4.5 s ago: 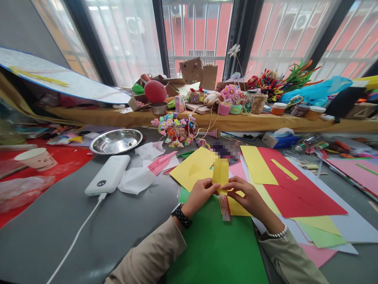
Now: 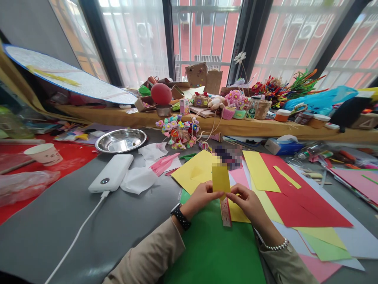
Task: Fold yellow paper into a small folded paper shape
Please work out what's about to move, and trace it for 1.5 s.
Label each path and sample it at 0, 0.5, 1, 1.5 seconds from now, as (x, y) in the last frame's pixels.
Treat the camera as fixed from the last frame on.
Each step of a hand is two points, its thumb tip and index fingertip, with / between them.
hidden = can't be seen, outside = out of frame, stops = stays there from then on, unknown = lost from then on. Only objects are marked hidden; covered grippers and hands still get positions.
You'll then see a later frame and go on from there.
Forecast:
small folded yellow paper: (221, 179) (220, 179) (224, 200) (228, 203)
left hand: (226, 194)/(227, 192) (226, 194)/(227, 192) (226, 190)/(226, 189) (225, 188)/(221, 199)
right hand: (228, 193)/(231, 198) (229, 191)/(230, 196) (228, 193)/(228, 197) (233, 189)/(232, 188)

